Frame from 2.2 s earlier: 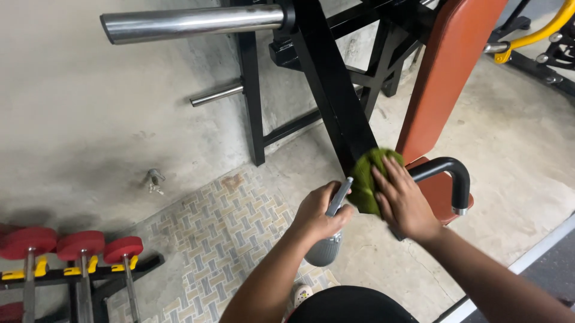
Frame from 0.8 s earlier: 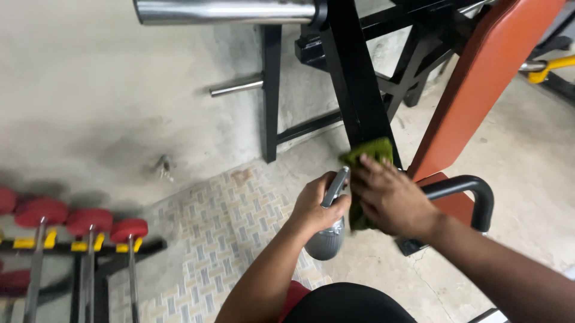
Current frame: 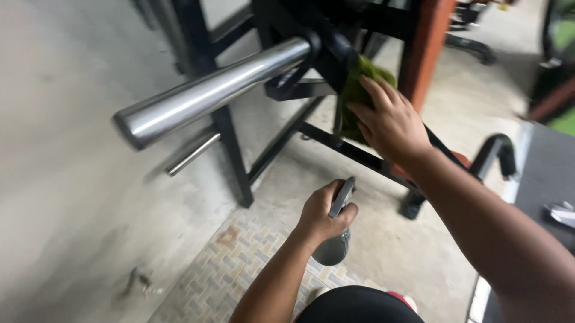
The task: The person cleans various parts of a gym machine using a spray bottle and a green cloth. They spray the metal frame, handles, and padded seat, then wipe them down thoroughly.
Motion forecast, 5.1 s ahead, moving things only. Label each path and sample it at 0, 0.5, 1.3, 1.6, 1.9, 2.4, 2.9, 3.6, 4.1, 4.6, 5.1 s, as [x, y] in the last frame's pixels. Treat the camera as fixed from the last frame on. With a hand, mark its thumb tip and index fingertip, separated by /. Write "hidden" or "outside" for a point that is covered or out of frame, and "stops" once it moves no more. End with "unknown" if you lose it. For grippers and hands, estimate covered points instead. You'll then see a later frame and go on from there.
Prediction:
grey spray bottle: [333, 234] [365, 229] [333, 171] [316, 163] [315, 160] [312, 164] [352, 178] [371, 167] [338, 154] [362, 163] [363, 173]
green cloth: [362, 97] [476, 207] [342, 58] [311, 41] [349, 75] [345, 45] [451, 139] [458, 132] [359, 62] [457, 144] [532, 181]
left hand: [352, 204]/[351, 190] [394, 207]/[399, 191] [344, 141]/[346, 131] [326, 131]/[326, 120] [323, 129]/[324, 121] [326, 134]/[328, 124] [379, 156]/[388, 146] [398, 146]/[406, 134] [353, 128]/[359, 118] [384, 139]/[389, 131] [389, 151]/[395, 141]
right hand: [358, 124]/[350, 106] [500, 205]/[497, 190] [340, 77]/[344, 41] [307, 43]/[310, 19] [348, 118]/[332, 89] [328, 85]/[314, 73] [437, 167]/[435, 147] [451, 126]/[456, 103] [339, 29]/[334, 56] [443, 108]/[424, 125] [537, 174]/[542, 165]

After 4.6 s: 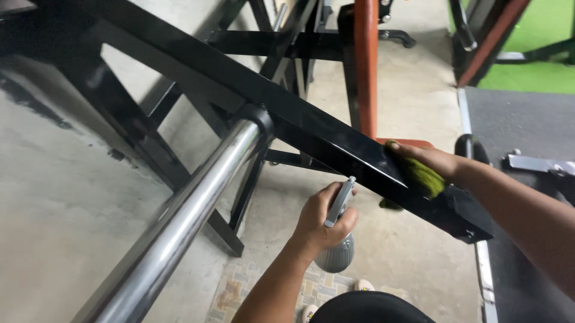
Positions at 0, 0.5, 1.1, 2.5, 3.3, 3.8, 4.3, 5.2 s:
grey spray bottle: [336, 240] [341, 250] [327, 261] [263, 278] outside outside outside outside
green cloth: [417, 175] [493, 194] [475, 213] [263, 161] [212, 269] outside outside [160, 322]
black rubber ring: [254, 120] [254, 120] [254, 120] [198, 165] outside outside outside outside
left hand: [350, 209]/[352, 194] [360, 221]/[361, 202] [349, 236]/[352, 216] [265, 244]/[266, 227] [237, 284]/[231, 266] outside outside outside
right hand: [393, 145]/[379, 159] [496, 188]/[496, 176] [512, 222]/[489, 193] [263, 123]/[240, 138] [200, 211]/[168, 218] outside outside [135, 318]/[153, 319]

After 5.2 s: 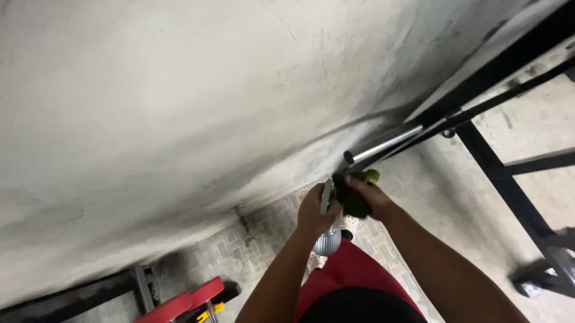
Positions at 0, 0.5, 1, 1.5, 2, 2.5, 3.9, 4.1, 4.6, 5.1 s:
grey spray bottle: [327, 228] [336, 209] [328, 191] [344, 183] [355, 174] [350, 164] [331, 165] [327, 166] [325, 175] [332, 172]
green cloth: [357, 196] [377, 190] [381, 120] [420, 115] [400, 138] [382, 157] [355, 163] [395, 150] [407, 136] [384, 140]
black rubber ring: [341, 182] [367, 176] [348, 150] [361, 144] [371, 134] [372, 130] [355, 134] [352, 134] [349, 143] [357, 143]
left hand: [338, 205]/[331, 188] [354, 203]/[357, 178] [346, 180]/[346, 164] [360, 171]/[360, 156] [370, 161]/[371, 144] [369, 152]/[370, 139] [348, 156]/[351, 143] [346, 156]/[348, 143] [343, 163]/[344, 153] [351, 163]/[354, 152]
right hand: [352, 173]/[345, 184] [378, 167]/[363, 180] [354, 145]/[371, 119] [413, 125]/[421, 111] [396, 136]/[397, 133] [396, 150]/[395, 147] [362, 150]/[351, 154] [390, 146]/[387, 148] [394, 137]/[394, 133] [362, 144]/[362, 136]

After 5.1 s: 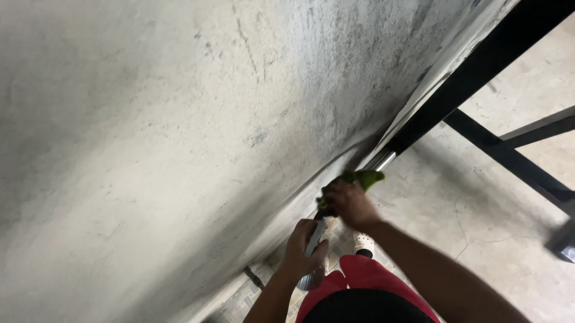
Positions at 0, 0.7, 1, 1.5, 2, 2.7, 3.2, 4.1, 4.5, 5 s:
grey spray bottle: [312, 265] [312, 278] [319, 286] [336, 263] [332, 256] [342, 246] [382, 238] [469, 184] [474, 177] [485, 177]
green cloth: [350, 186] [346, 200] [386, 282] [373, 260] [370, 243] [427, 145] [404, 172] [503, 71] [502, 86] outside
black rubber ring: [320, 215] [337, 234] [355, 255] [357, 226] [354, 207] [389, 179] hidden hidden hidden hidden
left hand: [325, 243]/[323, 225] [331, 260]/[329, 241] [340, 272]/[341, 255] [345, 244]/[342, 223] [345, 238]/[344, 213] [359, 226]/[355, 207] [401, 213]/[393, 192] [504, 150]/[493, 128] [512, 146]/[501, 122] [532, 147]/[519, 121]
right hand: [331, 203]/[327, 193] [346, 230]/[335, 218] [363, 256]/[364, 245] [364, 232]/[367, 230] [365, 221]/[363, 217] [421, 156]/[442, 145] [393, 189]/[383, 177] [488, 116]/[461, 93] [466, 114]/[462, 98] [555, 24]/[549, 5]

